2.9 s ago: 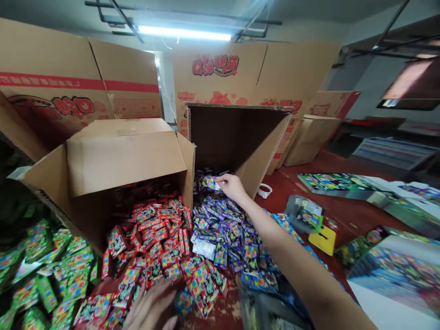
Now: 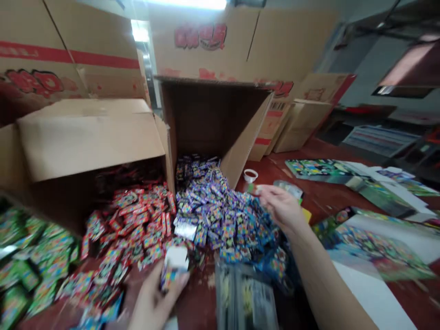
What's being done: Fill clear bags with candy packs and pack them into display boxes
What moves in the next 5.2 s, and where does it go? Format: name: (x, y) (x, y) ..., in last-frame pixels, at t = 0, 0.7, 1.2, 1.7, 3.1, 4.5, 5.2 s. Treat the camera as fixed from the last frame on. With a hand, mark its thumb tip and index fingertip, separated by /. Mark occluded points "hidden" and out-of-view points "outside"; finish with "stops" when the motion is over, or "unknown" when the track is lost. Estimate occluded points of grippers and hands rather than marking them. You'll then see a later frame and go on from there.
small purple candy box: (175, 271) outside (185, 327) (188, 319) (200, 175) hidden hidden
left hand: (181, 272)/(176, 263) outside/(173, 301) (191, 327)/(182, 299) (191, 321)/(186, 283) unknown
right hand: (260, 183)/(257, 187) outside/(193, 323) (189, 313)/(184, 302) (194, 309)/(188, 303) (190, 187)/(196, 166) outside outside

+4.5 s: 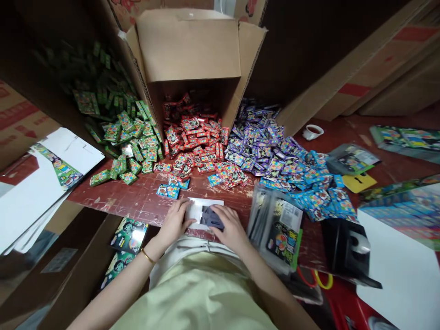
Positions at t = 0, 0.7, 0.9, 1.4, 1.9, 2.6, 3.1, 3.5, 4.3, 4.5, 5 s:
white sticker sheet: (201, 213) (205, 212) (208, 215) (213, 210) (212, 208) (211, 220) (216, 218) (216, 218) (214, 217) (211, 217) (213, 214)
gray slotted plastic stand: (212, 218) (242, 202) (242, 202) (242, 202) hidden hidden hidden hidden hidden hidden hidden
left hand: (193, 218)/(193, 202) (192, 210)/(185, 194) (194, 213)/(186, 189) (205, 213)/(206, 197) (204, 207)/(203, 202) (210, 203)/(207, 203) (205, 196)/(198, 209) (205, 199)/(206, 203) (199, 200)/(195, 208) (199, 198)/(199, 201) (198, 194)/(193, 201)
right hand: (215, 223)/(213, 207) (219, 217)/(229, 208) (219, 215)/(228, 209) (224, 213)/(223, 202) (230, 206)/(230, 201) (219, 207)/(221, 208) (227, 196)/(235, 213) (232, 198)/(233, 202) (236, 198)/(238, 211) (234, 200)/(236, 211) (233, 198)/(233, 206)

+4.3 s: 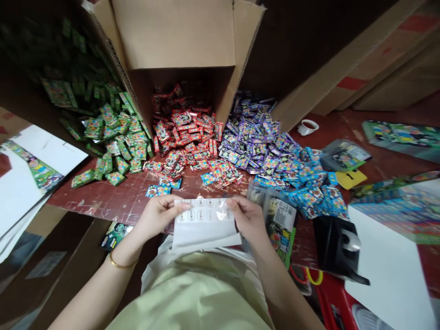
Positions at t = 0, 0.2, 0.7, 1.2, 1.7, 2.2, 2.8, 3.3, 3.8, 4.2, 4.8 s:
white sticker sheet: (205, 222) (202, 222) (203, 218) (191, 221) (194, 215) (194, 213) stops
gray slotted plastic stand: hidden hidden hidden (225, 210) (228, 204) (195, 225) (197, 223) (199, 222) (199, 222) (199, 222) hidden
clear bag with green and black print: hidden hidden hidden hidden hidden hidden (279, 234) (278, 231) (289, 232) (274, 238) (253, 235)
left hand: (188, 205)/(184, 212) (188, 203)/(188, 204) (187, 198)/(182, 205) (179, 209)/(176, 213) (183, 205)/(182, 207) (186, 205)/(185, 207) (222, 234)/(228, 212) (254, 259)/(278, 254) (257, 265)/(283, 245) (264, 219)/(268, 209) (239, 227)/(228, 231)
right hand: (228, 200)/(230, 213) (226, 203)/(228, 213) (225, 200)/(225, 208) (220, 210)/(219, 207) (225, 207)/(224, 200) (191, 235)/(188, 227) (272, 202)/(275, 200) (278, 206)/(285, 200) (294, 215)/(299, 220) (279, 219)/(277, 220) (282, 212)/(276, 219)

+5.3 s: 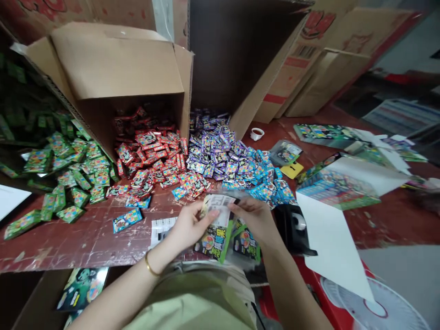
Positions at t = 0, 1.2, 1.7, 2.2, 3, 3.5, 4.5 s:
clear bag with green and black print: (215, 227) (194, 223) (193, 226) (191, 232) (176, 230) (184, 241) (191, 237)
blue candy pack: hidden hidden (263, 169) (239, 192) (218, 216) (224, 196) hidden
left hand: (217, 210)/(213, 218) (186, 201)/(187, 202) (183, 198)/(186, 197) (186, 201)/(191, 204) (176, 199)/(182, 199) (193, 218)/(197, 221) (195, 206)/(199, 209)
right hand: (227, 204)/(236, 213) (261, 169)/(268, 174) (261, 169)/(270, 174) (255, 194)/(255, 193) (224, 215)/(221, 205) (227, 200)/(232, 181) (206, 214)/(209, 214)

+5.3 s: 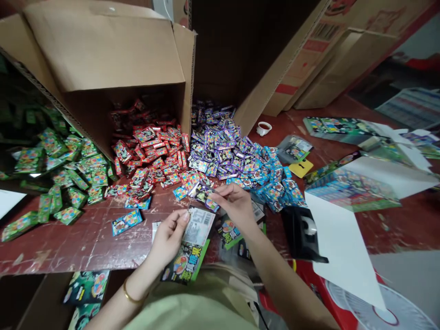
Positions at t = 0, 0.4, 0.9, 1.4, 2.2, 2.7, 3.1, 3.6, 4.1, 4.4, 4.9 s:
clear bag with green and black print: (189, 245) (190, 255) (179, 251) (168, 257) (164, 258) (171, 261) (163, 259) (166, 255) (172, 255) stops
purple candy pack: (206, 195) (221, 224) (187, 212) (175, 217) (169, 218) (168, 228) hidden hidden hidden hidden hidden
red candy pack: hidden hidden hidden hidden hidden hidden hidden (191, 186) (185, 199) (182, 193) (179, 209)
left hand: (189, 213)/(194, 214) (198, 228)/(204, 229) (174, 218)/(180, 221) (162, 227)/(167, 218) (164, 229)/(163, 218) (169, 232)/(174, 226) (159, 226)/(164, 227) (161, 220)/(165, 220) (170, 222)/(173, 221) (168, 226)/(172, 223) (166, 224)/(172, 221)
right hand: (211, 195)/(218, 194) (217, 222)/(214, 215) (199, 218)/(198, 213) (185, 228)/(187, 214) (187, 230)/(191, 223) (172, 238)/(165, 223) (191, 200)/(182, 192) (204, 186)/(190, 181) (189, 188)/(185, 183) (184, 179)/(182, 180) (169, 210)/(168, 209)

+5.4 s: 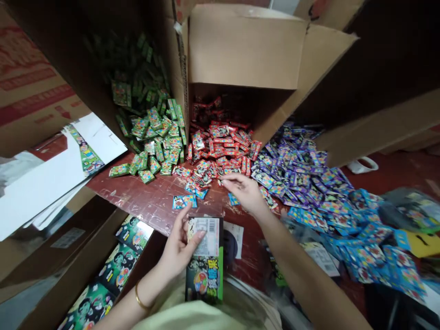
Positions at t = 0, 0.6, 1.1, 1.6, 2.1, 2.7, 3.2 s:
clear bag with green and black print: (204, 259) (182, 253) (182, 246) (178, 246) (219, 261) (226, 268) (226, 266)
small green candy box: hidden (169, 156) (170, 156) (168, 156) (229, 197) (233, 230) (234, 229)
left hand: (202, 229)/(192, 205) (172, 224)/(158, 207) (169, 217)/(156, 202) (167, 217)/(153, 202) (222, 231)/(212, 205) (227, 238)/(223, 220) (228, 238)/(222, 221)
right hand: (221, 179)/(218, 177) (164, 180)/(157, 166) (161, 164)/(167, 148) (165, 159)/(168, 153) (231, 203)/(230, 179) (242, 239)/(237, 226) (250, 243)/(258, 233)

